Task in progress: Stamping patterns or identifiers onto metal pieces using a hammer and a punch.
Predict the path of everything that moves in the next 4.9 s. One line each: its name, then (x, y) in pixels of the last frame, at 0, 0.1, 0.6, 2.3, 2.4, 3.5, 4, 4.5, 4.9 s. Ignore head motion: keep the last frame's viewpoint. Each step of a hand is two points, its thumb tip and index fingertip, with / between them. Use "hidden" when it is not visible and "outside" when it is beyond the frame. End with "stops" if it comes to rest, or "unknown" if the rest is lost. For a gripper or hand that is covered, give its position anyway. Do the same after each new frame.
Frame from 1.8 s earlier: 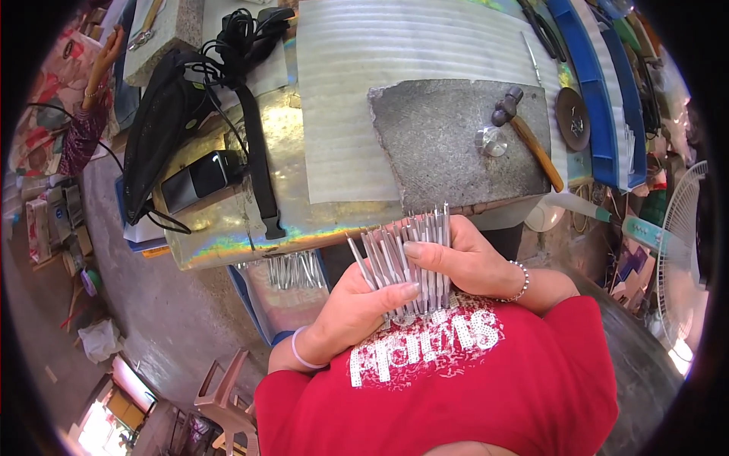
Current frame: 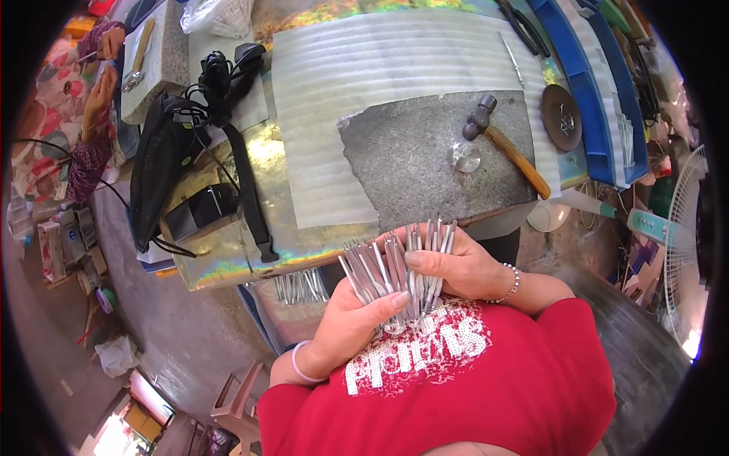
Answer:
bundle of slim silver metal tools: (399, 271) (395, 268) (390, 266) (393, 282) (393, 282) (389, 296) (375, 283) (355, 329) (328, 287)
left hand: (401, 297)/(405, 263) (404, 289)/(401, 249) (402, 283)/(401, 253) (375, 304)/(395, 273) (375, 306)/(395, 274) (415, 312)/(407, 285) (378, 298)/(366, 290) (345, 322)/(332, 327) (329, 296)/(320, 291)
right hand: (410, 256)/(382, 242) (404, 261)/(378, 245) (403, 246)/(374, 236) (402, 260)/(376, 245) (401, 261)/(376, 246) (400, 294)/(370, 272) (379, 255)/(353, 276) (312, 279)/(299, 299) (322, 275)/(317, 289)

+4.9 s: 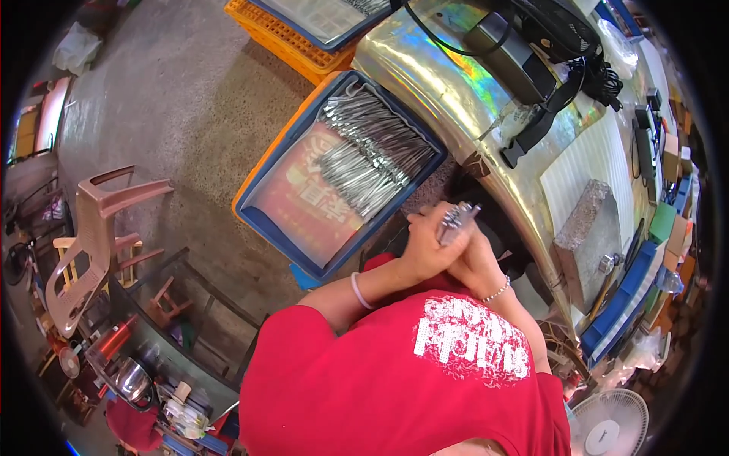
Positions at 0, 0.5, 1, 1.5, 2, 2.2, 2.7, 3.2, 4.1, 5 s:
bundle of slim silver metal tools: (456, 222) (373, 158) (380, 161) (382, 174) (384, 190) (382, 189) (382, 189) hidden hidden hidden
bundle of slim silver metal tools: hidden hidden hidden hidden hidden hidden hidden hidden (614, 355) (603, 337)
left hand: (469, 232)/(461, 220) (393, 171)/(390, 166) (408, 159)/(404, 151) (407, 164)/(401, 152) (388, 167)/(385, 161) (369, 164)/(368, 157) (375, 164)/(373, 162) (423, 188)/(426, 182) unknown
right hand: (462, 209)/(435, 211) (443, 211)/(432, 209) (442, 212)/(431, 208) (431, 188)/(423, 184) (409, 179)/(407, 152) (413, 187)/(405, 159) (413, 194)/(418, 159) (462, 257)/(461, 241) (589, 372)/(591, 367) (586, 332)/(597, 334)

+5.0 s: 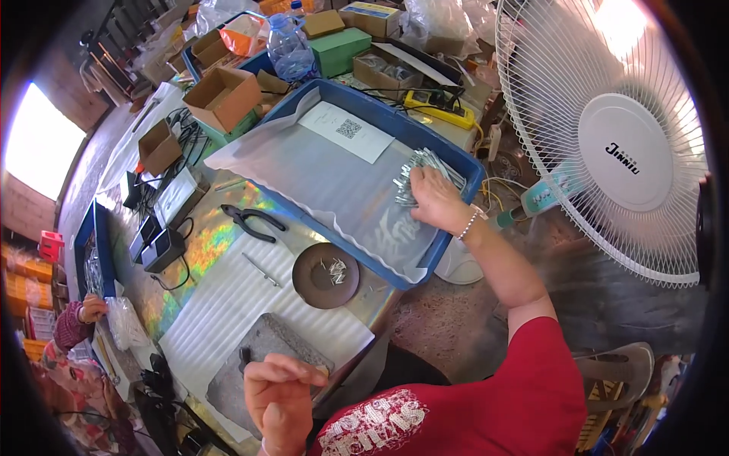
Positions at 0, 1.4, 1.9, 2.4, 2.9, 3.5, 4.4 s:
bundle of slim silver metal tools: (415, 182) (407, 185) (340, 233) (191, 383) (195, 416) (216, 403) (215, 410)
left hand: (276, 407)/(282, 377) (315, 396)/(320, 385) (309, 394)/(277, 369) (223, 389)/(171, 383) (221, 419)/(193, 406) (233, 414)/(204, 401) (216, 412)/(206, 404)
right hand: (418, 210)/(420, 181) (407, 202)/(399, 189) (323, 245)/(313, 205) (194, 388)/(184, 373) (189, 419)/(190, 405) (236, 433)/(211, 399) (265, 439)/(244, 429)

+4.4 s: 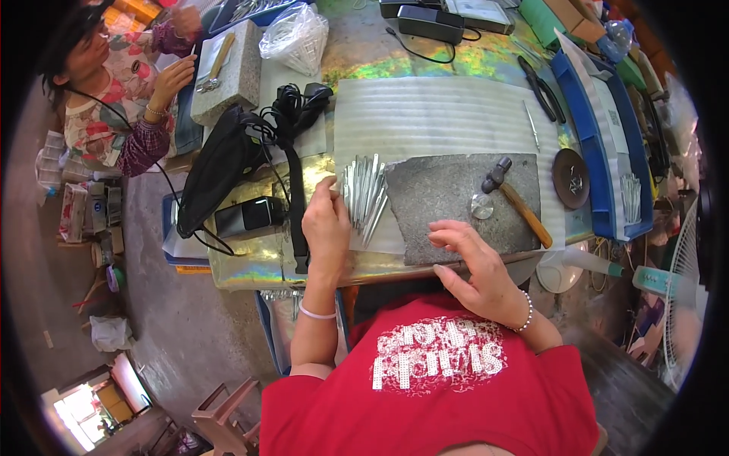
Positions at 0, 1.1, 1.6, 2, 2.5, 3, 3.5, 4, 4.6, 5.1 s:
single slim silver metal tool: hidden (316, 214) (320, 206) (327, 225) (410, 209) (402, 216) (404, 218) (406, 219) (415, 214) (447, 211)
ball-peen hammer with wooden handle: (516, 201) (516, 201) (516, 201) (516, 201) (521, 210) (590, 194) (572, 157) (585, 173) (550, 200) (522, 214)
tiny metal pin: hidden hidden hidden hidden hidden hidden hidden hidden (521, 211) (485, 238)
left hand: (336, 198)/(333, 181) (317, 213)/(312, 200) (319, 202)/(312, 190) (329, 226)/(322, 203) (421, 214)/(418, 202) (420, 216)/(418, 208) (419, 218)/(420, 212) (417, 220)/(417, 212) (439, 229)/(432, 210) (450, 215)/(462, 214)
right hand: (445, 269)/(438, 239) outside/(394, 432) (454, 294)/(443, 283) (535, 222)/(541, 199) (521, 228)/(525, 210) (584, 197)/(583, 194) (570, 169)/(572, 171) (577, 178)/(579, 184) (527, 216)/(523, 207) (492, 237)/(490, 236)

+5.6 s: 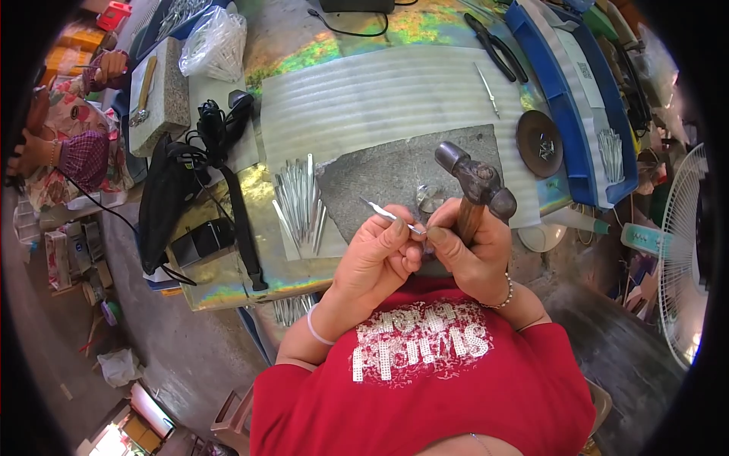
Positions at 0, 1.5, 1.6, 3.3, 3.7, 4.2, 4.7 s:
single slim silver metal tool: (394, 218) (371, 192) (372, 192) (352, 225) (364, 230) (391, 222) (419, 231)
ball-peen hammer with wooden handle: (470, 214) (476, 198) (475, 198) (432, 202) (438, 199) (486, 188) (555, 140)
left hand: (392, 219)/(404, 216) (395, 201)/(396, 196) (397, 201)/(398, 196) (370, 238)/(369, 207) (382, 254)/(388, 230) (410, 244)/(413, 223) (433, 264)/(437, 247)
right hand: (429, 232)/(435, 228) (455, 212)/(457, 197) (455, 213)/(457, 198) (447, 217)/(453, 211) (454, 214)/(456, 201) (470, 211)/(471, 209) (552, 147)/(557, 147)

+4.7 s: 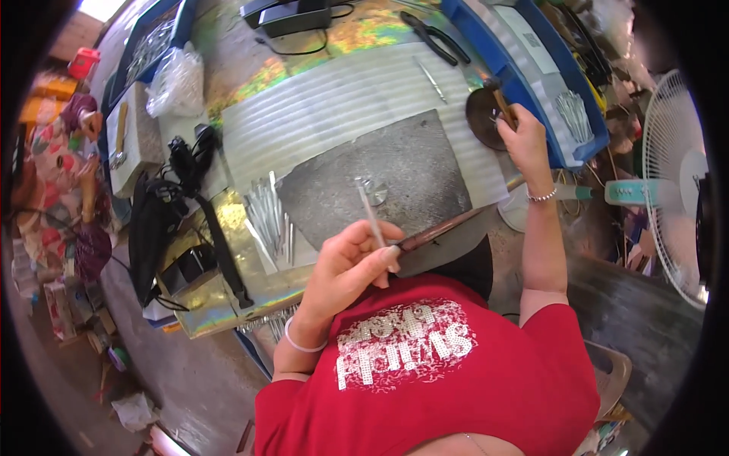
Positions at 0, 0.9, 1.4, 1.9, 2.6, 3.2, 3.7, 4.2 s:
single slim silver metal tool: (374, 222) (375, 288) (366, 294) (385, 313) (389, 312) (388, 309) (385, 303) (364, 297)
ball-peen hammer with wooden handle: (505, 111) (436, 167) stops
left hand: (393, 251)/(397, 235) (375, 305)/(399, 309) (370, 301)/(366, 300) (390, 323)/(378, 322) (392, 319)/(383, 317) (389, 313)/(382, 311) (379, 310)/(376, 309) (361, 314)/(378, 309)
right hand: (502, 118)/(508, 117) (380, 240)/(377, 249) (370, 301)/(383, 287) (383, 324)/(397, 309) (390, 323)/(400, 308) (388, 316)/(398, 304) (383, 310)/(388, 295) (363, 271)/(362, 280)

